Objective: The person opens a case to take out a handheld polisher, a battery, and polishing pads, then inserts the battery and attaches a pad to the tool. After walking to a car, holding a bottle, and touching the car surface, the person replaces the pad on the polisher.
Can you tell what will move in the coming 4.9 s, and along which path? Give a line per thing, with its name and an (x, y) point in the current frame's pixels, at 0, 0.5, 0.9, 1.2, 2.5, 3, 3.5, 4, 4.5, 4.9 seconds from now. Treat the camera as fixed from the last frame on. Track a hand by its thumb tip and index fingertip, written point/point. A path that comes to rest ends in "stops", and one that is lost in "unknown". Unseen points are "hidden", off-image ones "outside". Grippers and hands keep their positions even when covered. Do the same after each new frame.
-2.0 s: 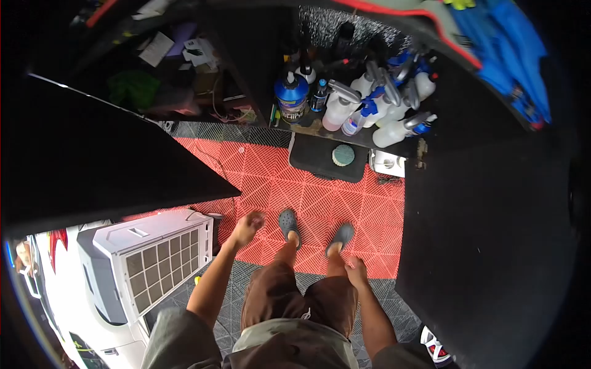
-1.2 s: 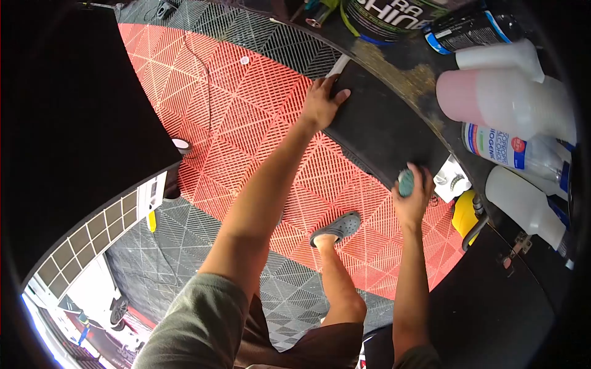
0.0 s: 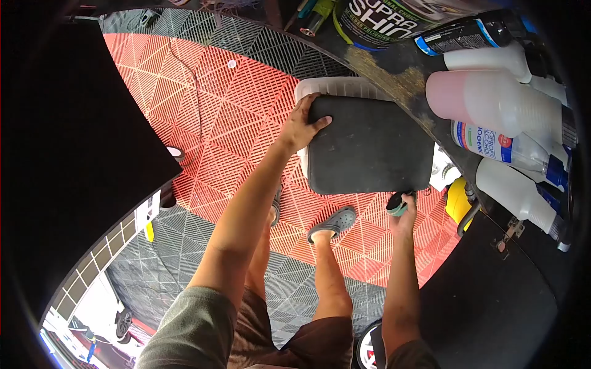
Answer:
black zippered tool case: (371, 146) (370, 147) (370, 147) (376, 151) (372, 142) (370, 139) (375, 142) (375, 148) (369, 154) (360, 153)
translucent plastic storage bin: (332, 89) (316, 128) (316, 128) (323, 154) (355, 181) (354, 182) (361, 184) (333, 175) (310, 129) (310, 99)
green polishing pad: (398, 206) (429, 173) (343, 241) (346, 219) (415, 192) (409, 196) (419, 197) (385, 215) (435, 203) (401, 203)
left hand: (331, 116)/(318, 94) (323, 217)/(312, 196) (332, 132)/(319, 113) (359, 102)/(352, 72) (319, 164)/(311, 140) (318, 164)/(309, 139) (318, 164)/(311, 139) (302, 120)/(295, 105) (278, 143)/(275, 130) (331, 122)/(316, 105)
right hand: (405, 191)/(405, 185) (419, 170)/(422, 157) (349, 235)/(348, 224) (351, 215)/(345, 204) (399, 180)/(404, 179) (400, 188)/(404, 186) (408, 190)/(412, 187) (360, 208)/(361, 210) (389, 197)/(394, 182) (368, 203)/(373, 184)

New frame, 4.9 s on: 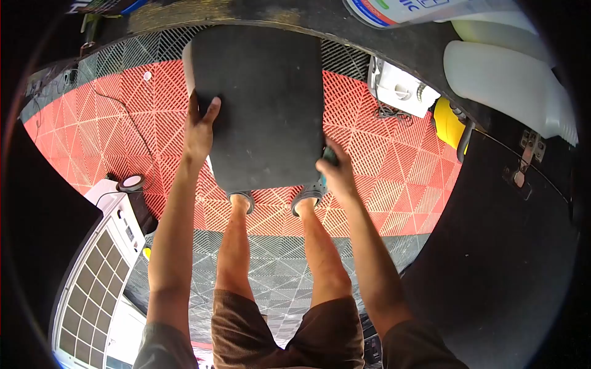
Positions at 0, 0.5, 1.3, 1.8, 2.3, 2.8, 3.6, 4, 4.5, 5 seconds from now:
black zippered tool case: (260, 109) (234, 141) (228, 129) (218, 128) (225, 128) (230, 134) (229, 130) (197, 144) (203, 152) (205, 133)
translucent plastic storage bin: (189, 78) (275, 84) (273, 71) (247, 70) (167, 118) stops
green polishing pad: (330, 157) (230, 226) (256, 194) (258, 195) (255, 195) (310, 198) (338, 208) (304, 239) (318, 211) (394, 140)
left hand: (214, 90)/(203, 80) (232, 67)/(231, 45) (201, 63)/(203, 64) (157, 111)/(163, 99) (167, 184)/(168, 182) (312, 205)/(307, 201) (287, 198)/(286, 187) (267, 204)/(262, 197) (273, 223)/(271, 193) (215, 174)/(197, 160)
right hand: (316, 162)/(318, 136) (228, 240)/(209, 205) (251, 203)/(258, 175) (251, 203)/(256, 175) (250, 205)/(256, 175) (301, 211)/(286, 181) (329, 221)/(320, 181) (290, 254)/(295, 182) (309, 199)/(301, 171) (367, 121)/(364, 89)

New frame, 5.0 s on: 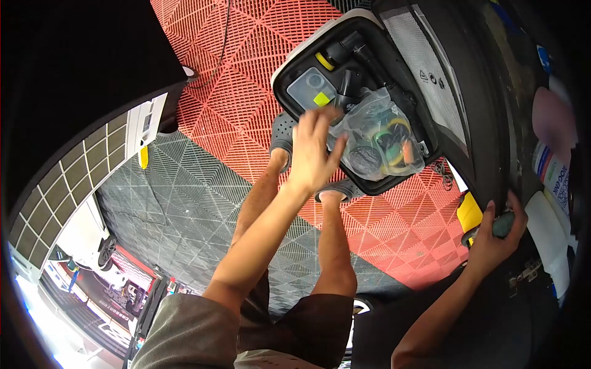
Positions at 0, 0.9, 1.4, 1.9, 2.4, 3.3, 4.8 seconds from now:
green polishing pad: (502, 224) (450, 148) (388, 88) (386, 82) (384, 78) (367, 60) hidden
black handheld polisher with yellow head: (369, 63) (369, 63) (369, 63) (367, 60) (361, 57) (356, 45) (441, 288)
black battery pack: (349, 88) (364, 130) (364, 177) (297, 78) (328, 79) hidden (408, 160)
clear plastic bag of accessories: (379, 138) (390, 147) (369, 162) (367, 147) (367, 147) (367, 147) (395, 148)
left hand: (344, 135)/(340, 110) (366, 151)/(373, 124) (365, 200)/(375, 163) (325, 93)/(317, 80) (344, 92)/(332, 77) (347, 102)/(350, 88) (370, 148)/(375, 130)
right hand: (495, 202)/(510, 189) (438, 124)/(450, 102) (382, 92)/(394, 72) (382, 87)/(393, 69) (382, 77)/(390, 66) (361, 63)/(375, 43) (425, 287)/(438, 280)

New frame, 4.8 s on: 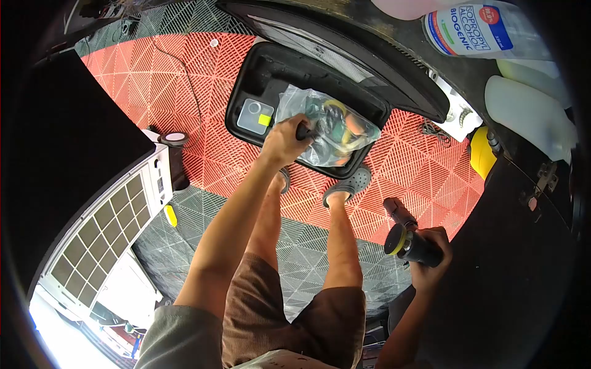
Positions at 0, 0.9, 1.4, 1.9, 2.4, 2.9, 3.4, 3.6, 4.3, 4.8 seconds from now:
black zippered tool case: (312, 97) (303, 102) (308, 97) (304, 107) (308, 108) (304, 104) stops
green polishing pad: hidden (398, 240) (395, 246) (391, 249) (381, 242) (372, 211) (350, 137) (334, 131) (341, 127) (341, 127)
white wool polishing pad: hidden hidden hidden hidden hidden (379, 215) (328, 139) (339, 153) (364, 147) (366, 162)
black handheld polisher with yellow head: (411, 238) (398, 212) (399, 216) (398, 222) (387, 217) (356, 183) (290, 188) (281, 174) (269, 167) (266, 161)
black battery pack: (304, 131) (339, 85) (344, 96) (282, 178) (285, 183) (307, 229) (266, 229) (262, 216) (258, 208) (257, 201)
clear plastic bag of accessories: (328, 127) (316, 141) (316, 141) hidden hidden hidden hidden hidden hidden hidden
left hand: (307, 138)/(305, 122) (334, 91)/(366, 25) (325, 107)/(351, 43) (291, 175)/(298, 144) (285, 188)/(289, 144) (342, 220)/(352, 179) (290, 224)/(295, 202) (283, 209)/(288, 185) (275, 195)/(280, 175) (271, 187)/(275, 166)
right hand: (412, 245)/(421, 233) (396, 217)/(419, 181) (394, 222)/(428, 182) (391, 229)/(422, 191) (375, 220)/(397, 186) (364, 174)/(366, 162) (367, 129)/(364, 124) (355, 140)/(361, 127) (377, 152)/(380, 146) (386, 166)/(384, 164)

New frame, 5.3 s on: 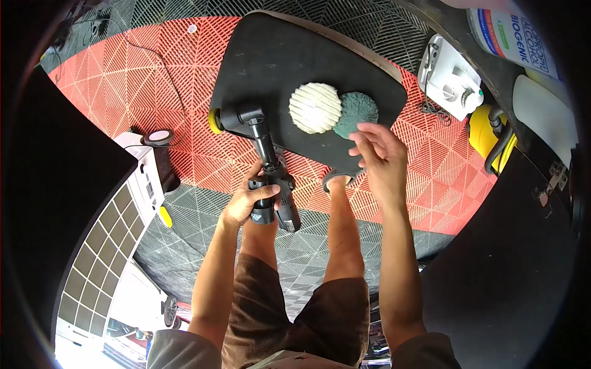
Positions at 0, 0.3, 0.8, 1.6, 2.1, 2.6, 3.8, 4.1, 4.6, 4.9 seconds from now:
white wool polishing pad: (315, 108) (315, 108) (283, 137) (297, 368) outside hidden hidden (411, 360) outside (416, 358)
black handheld polisher with yellow head: (267, 157) (258, 162) (251, 169) outside outside outside outside outside outside outside
black battery pack: (262, 203) (256, 210) (253, 217) outside outside outside outside outside outside outside
left hand: (277, 187)/(277, 161) (271, 196)/(270, 164) (268, 203)/(263, 167) outside outside outside outside outside outside outside
right hand: (355, 135)/(358, 123) (344, 134)/(374, 95) (300, 143)/(289, 123) outside outside outside outside outside outside outside/(414, 363)

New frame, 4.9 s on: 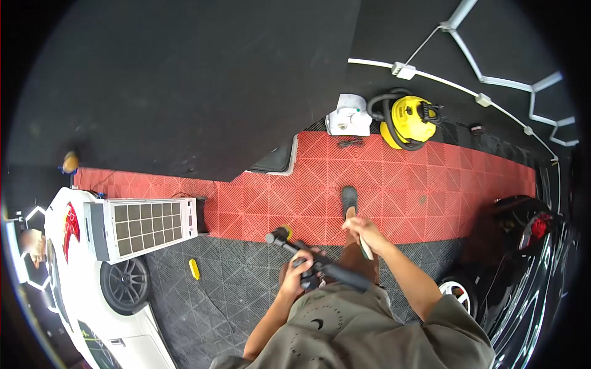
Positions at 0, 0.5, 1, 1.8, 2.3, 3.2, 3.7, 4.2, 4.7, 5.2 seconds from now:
white wool polishing pad: (366, 247) (275, 166) (272, 160) (272, 160) (272, 160) (272, 160) hidden hidden hidden hidden
white wool pad with blue backing: hidden (358, 122) (358, 122) (367, 167) (362, 289) outside outside outside outside outside
black handheld polisher with yellow head: (316, 262) (314, 238) (325, 206) (342, 230) (341, 339) outside outside outside outside outside
black battery pack: (307, 277) (307, 246) (316, 205) (334, 233) (343, 352) outside outside outside outside outside
left hand: (309, 260)/(309, 258) (301, 238)/(299, 240) (320, 203)/(320, 204) (340, 230)/(340, 231) (344, 343)/(335, 336) outside outside outside outside outside
right hand: (342, 222)/(340, 226) (287, 153)/(291, 155) (355, 134)/(363, 135) (369, 162)/(369, 161) (364, 293)/(370, 286) outside outside outside outside outside

